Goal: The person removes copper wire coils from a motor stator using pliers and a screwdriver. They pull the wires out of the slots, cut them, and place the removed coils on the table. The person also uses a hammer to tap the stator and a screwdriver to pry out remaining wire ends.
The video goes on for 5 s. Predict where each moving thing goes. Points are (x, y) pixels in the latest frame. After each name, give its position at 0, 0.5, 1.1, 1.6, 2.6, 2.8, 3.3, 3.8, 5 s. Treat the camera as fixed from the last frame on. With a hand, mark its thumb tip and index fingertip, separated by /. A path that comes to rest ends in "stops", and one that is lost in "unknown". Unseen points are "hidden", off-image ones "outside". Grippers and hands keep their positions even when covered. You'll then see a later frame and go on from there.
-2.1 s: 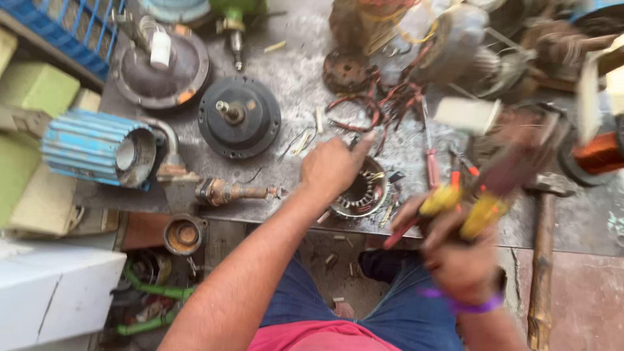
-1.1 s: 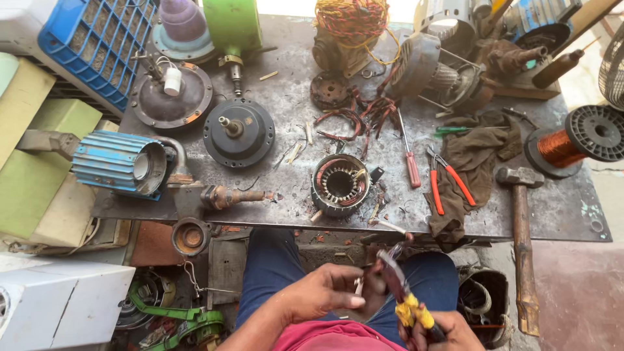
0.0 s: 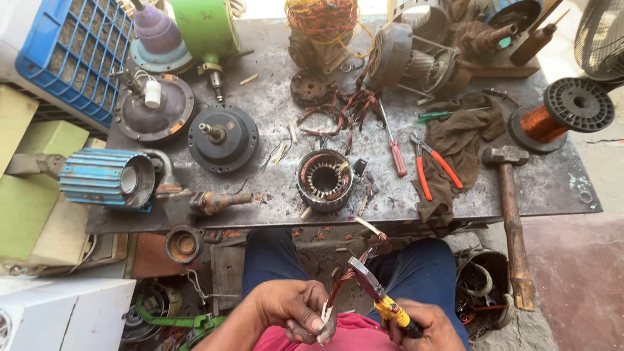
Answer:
yellow-collared pliers with red handles: (388, 305) (428, 274) (412, 319) (392, 302) (392, 146) (392, 184) (420, 148) (411, 145) (411, 145)
red-handled screwdriver: (392, 142) (392, 142) (392, 142) (392, 142) (392, 142) (392, 142) (392, 142) (407, 169) (390, 186)
round motor stator: (325, 179) (325, 179) (325, 179) (325, 179) (325, 179) (325, 179) (313, 172) (317, 173) (321, 177)
long thin copper wire bundle: (351, 271) (384, 248) (371, 297) (348, 297) (360, 114) (386, 132) stops
left hand: (328, 329)/(327, 339) (299, 281)/(302, 244) (360, 252)/(356, 266) (327, 247)/(341, 231) (334, 268)/(336, 253) (321, 230)/(322, 218) (338, 188)/(332, 189) (318, 181)/(321, 175) (318, 140)/(312, 145)
right hand: (405, 339)/(399, 334) (445, 318)/(437, 313) (427, 339)/(419, 334) (408, 322)/(412, 325) (412, 192)/(382, 169) (414, 223)/(389, 198) (409, 176)/(427, 159) (418, 173)/(429, 167) (407, 199)/(406, 186)

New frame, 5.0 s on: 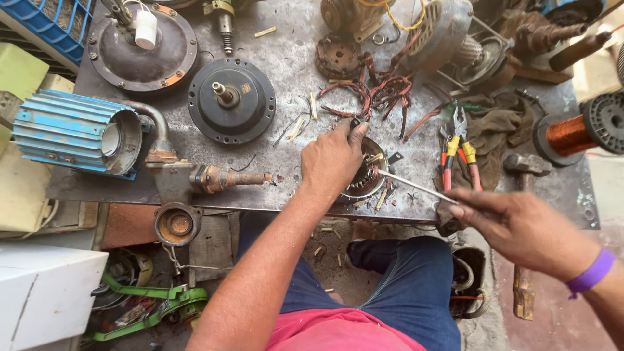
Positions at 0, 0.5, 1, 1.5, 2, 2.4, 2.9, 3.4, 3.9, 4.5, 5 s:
yellow-collared pliers with red handles: (459, 149) (459, 149) (459, 149) (459, 149) (461, 156) (464, 162) (421, 228) (401, 215) (408, 198) (403, 216) (368, 222)
red-handled screwdriver: (444, 197) (434, 179) (407, 212) (438, 252) (405, 174) stops
round motor stator: (357, 170) (357, 172) (356, 172) (372, 170) (363, 177) (363, 173) (359, 174) (364, 170) (361, 178) (358, 176) (350, 172)
copper wire bundle with white sleeve: (372, 172) (379, 170) (372, 172) (370, 171) (369, 171) (368, 170) (368, 170) (363, 174) (371, 172) (375, 159) (370, 182)
left hand: (364, 127)/(349, 129) (362, 129)/(347, 134) (363, 131)/(350, 125) (387, 172)/(356, 115) (366, 171)/(340, 110) (366, 183)/(352, 153) (367, 191)/(358, 174) (346, 136)/(346, 130) (358, 138)/(364, 140) (354, 135)/(359, 140) (344, 128)/(351, 141)
right hand: (457, 214)/(451, 196) (439, 192)/(436, 179) (415, 235)/(416, 214) (424, 241)/(430, 224) (433, 190)/(462, 174) (453, 187)/(473, 182) (463, 287)/(412, 257) (418, 268)/(407, 252) (438, 230)/(426, 201) (442, 254)/(437, 232) (363, 243)/(362, 245)

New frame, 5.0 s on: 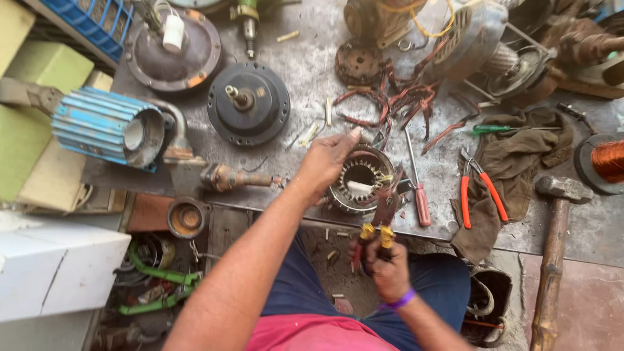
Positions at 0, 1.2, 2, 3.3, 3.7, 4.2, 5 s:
yellow-collared pliers with red handles: (378, 232) (467, 186) (467, 186) (467, 186) (475, 187) (471, 237) (418, 222)
red-handled screwdriver: (416, 183) (417, 184) hidden (437, 232) (421, 177) stops
round motor stator: (361, 179) (372, 184) (368, 180) (379, 180) (373, 175) (382, 186) (372, 176)
copper wire bundle with white sleeve: (382, 191) (419, 93) stops
left hand: (357, 133)/(366, 147) (379, 206)/(385, 145) (387, 141)/(379, 137) (395, 190)/(372, 176) (391, 214)/(376, 202) (384, 185)/(385, 172) (376, 140)/(385, 136)
right hand: (371, 254)/(369, 255) (418, 205)/(435, 180) (442, 246)/(438, 217) (432, 254)/(443, 240) (453, 210)/(483, 196) (486, 288)/(457, 263) (431, 255)/(427, 229)

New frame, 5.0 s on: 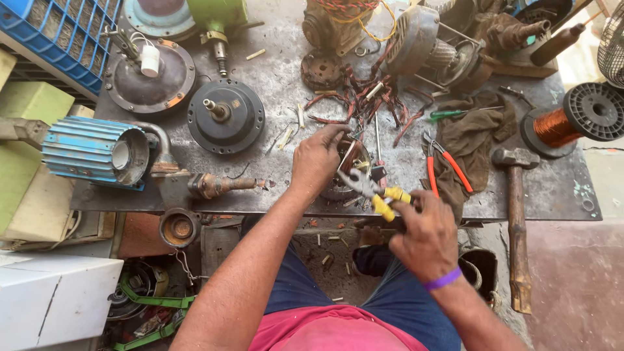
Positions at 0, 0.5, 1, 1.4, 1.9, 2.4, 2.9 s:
yellow-collared pliers with red handles: (387, 200) (379, 207) (383, 207) (389, 223) (414, 275) (396, 301) (416, 253)
reddish copper wire bundle: (349, 156) (357, 153) (369, 151) (378, 168) (387, 219) (383, 241) (369, 211)
left hand: (341, 135)/(349, 131) (333, 132)/(341, 126) (342, 132)/(352, 127) (360, 183)/(362, 168) (354, 248)/(358, 267) (343, 275)/(352, 259) (314, 283)/(323, 265)
right hand: (404, 229)/(396, 206) (398, 254)/(393, 210) (378, 254)/(380, 238) (400, 275)/(396, 263) (421, 292)/(412, 292) (403, 329)/(402, 328) (413, 301)/(416, 296)

